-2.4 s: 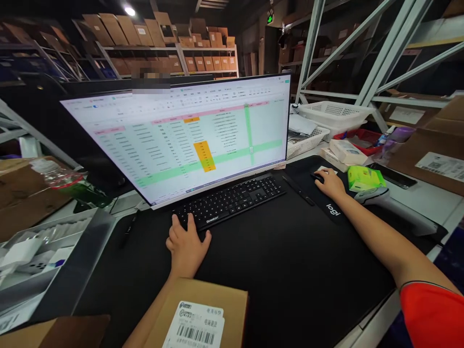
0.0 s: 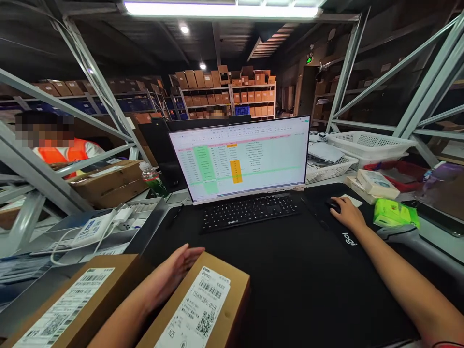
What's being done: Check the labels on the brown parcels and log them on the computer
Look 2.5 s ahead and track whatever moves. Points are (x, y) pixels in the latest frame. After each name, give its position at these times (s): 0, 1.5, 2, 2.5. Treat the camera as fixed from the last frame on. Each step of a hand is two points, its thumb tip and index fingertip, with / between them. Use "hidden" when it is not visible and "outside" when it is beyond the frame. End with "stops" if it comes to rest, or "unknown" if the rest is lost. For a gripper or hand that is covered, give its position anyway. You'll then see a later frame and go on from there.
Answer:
small brown parcel with white label: (199, 307) (216, 280) (231, 264) (231, 270)
grey handheld barcode scanner: (410, 242) (399, 239) (393, 305) (356, 281)
black computer mouse: (334, 205) (341, 212) stops
left hand: (191, 247)/(204, 253) (194, 283)/(171, 260) (218, 264)/(195, 240) (212, 269)/(198, 248)
right hand: (332, 208)/(332, 200) (406, 252)/(415, 259) outside/(346, 304) (357, 329)/(323, 290)

